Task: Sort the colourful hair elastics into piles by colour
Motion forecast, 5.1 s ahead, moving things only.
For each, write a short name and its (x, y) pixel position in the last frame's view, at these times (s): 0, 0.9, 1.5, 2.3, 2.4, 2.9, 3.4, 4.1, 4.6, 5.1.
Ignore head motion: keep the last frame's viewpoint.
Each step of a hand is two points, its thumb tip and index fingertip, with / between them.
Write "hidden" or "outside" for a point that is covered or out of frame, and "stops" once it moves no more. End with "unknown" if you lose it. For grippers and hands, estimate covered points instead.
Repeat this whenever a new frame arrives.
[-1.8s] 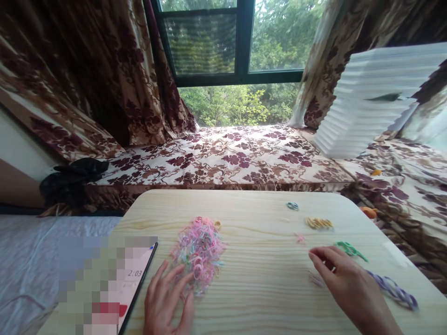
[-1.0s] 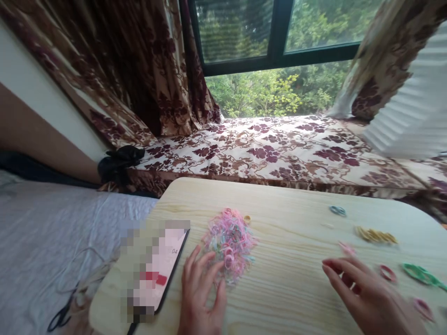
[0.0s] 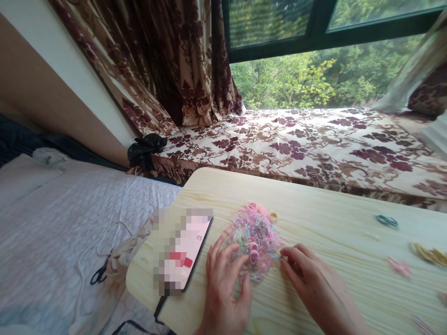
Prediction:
thin mint elastic: (277, 257) (284, 260) (287, 261) (295, 271) (299, 275) (382, 301) outside (382, 265) (368, 256) (363, 251)
right hand: (281, 257)/(277, 257) (288, 258)/(287, 271) (293, 264)/(287, 264) (295, 268)/(296, 283) (301, 271)/(302, 287) (380, 300)/(377, 308) outside (392, 265)/(381, 274) (381, 255)/(373, 264) (326, 273)/(322, 276)

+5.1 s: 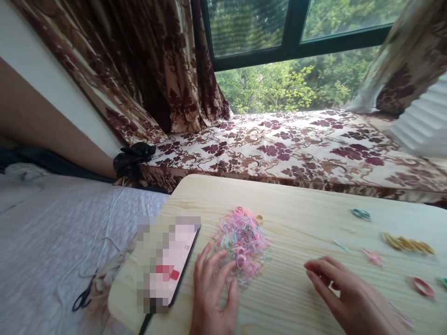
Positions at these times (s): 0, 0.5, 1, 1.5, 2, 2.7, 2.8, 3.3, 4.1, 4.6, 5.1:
thin mint elastic: hidden (269, 257) (293, 268) (349, 250) (341, 247) (341, 247) (341, 247) (341, 247) hidden hidden hidden
thin mint elastic: hidden hidden hidden hidden hidden (271, 246) (269, 246) (274, 255) (348, 245) (342, 246) (342, 246)
right hand: (308, 270)/(306, 274) (272, 255)/(271, 264) (292, 264)/(294, 279) (352, 251)/(352, 259) (350, 259)/(349, 260) (275, 247)/(272, 252) (274, 246)/(273, 254) (277, 251)/(280, 265) (352, 241)/(351, 250) (359, 244)/(355, 250) (298, 262)/(298, 269)

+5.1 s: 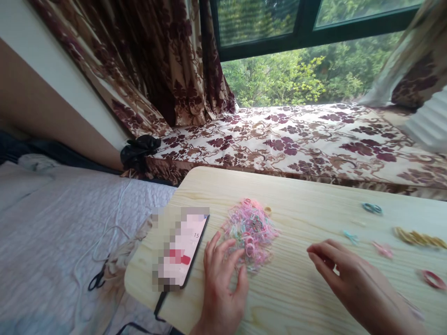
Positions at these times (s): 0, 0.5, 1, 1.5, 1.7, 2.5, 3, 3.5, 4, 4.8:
thin mint elastic: hidden hidden (273, 233) (286, 246) (292, 252) (355, 236) (352, 238) (352, 238) hidden hidden
right hand: (308, 251)/(306, 258) (277, 239)/(273, 241) (274, 233)/(273, 241) unknown

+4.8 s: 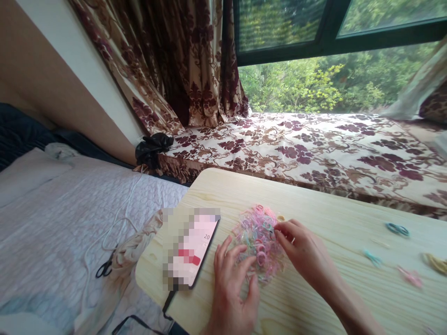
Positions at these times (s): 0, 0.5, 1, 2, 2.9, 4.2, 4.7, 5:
dark grey hair tie: (271, 231) (285, 243) (324, 261) hidden hidden hidden hidden hidden
right hand: (276, 229)/(272, 234) (290, 237)/(283, 240) (327, 254)/(318, 257) unknown

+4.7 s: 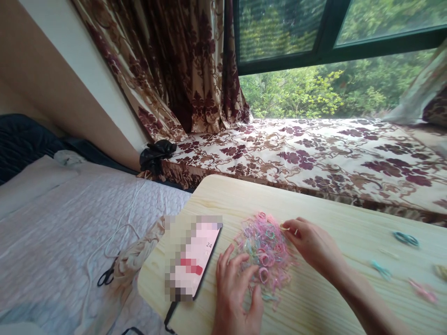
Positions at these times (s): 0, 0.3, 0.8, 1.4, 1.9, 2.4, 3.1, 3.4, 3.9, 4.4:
mustard yellow hair tie: (284, 228) (287, 228) (314, 249) outside outside hidden hidden hidden hidden outside
thick pink hair tie: (264, 274) (264, 274) (264, 274) (264, 274) (264, 274) (264, 274) (264, 274) (264, 274) (262, 269) (277, 283)
right hand: (286, 229)/(281, 231) (290, 229)/(286, 234) (318, 250)/(314, 255) outside outside (432, 281)/(426, 277) (284, 285)/(277, 288) (278, 280)/(270, 279) (264, 269)/(261, 273) (281, 278)/(276, 283)

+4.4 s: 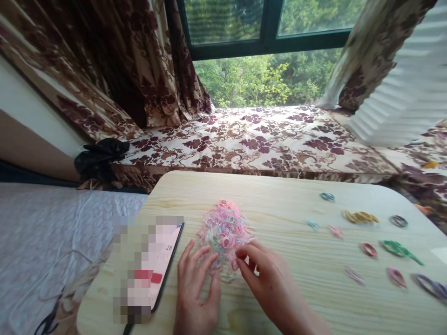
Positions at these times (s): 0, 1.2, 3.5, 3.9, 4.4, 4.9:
thick pink hair tie: (236, 261) (367, 307) hidden hidden hidden hidden
thick pink hair tie: (226, 242) (226, 242) (226, 242) (228, 237) (229, 242) (234, 251)
right hand: (239, 255)/(234, 262) (392, 318)/(380, 310) (247, 268)/(241, 264) (227, 237)/(224, 241) (225, 239)/(226, 247) (227, 250)/(232, 264)

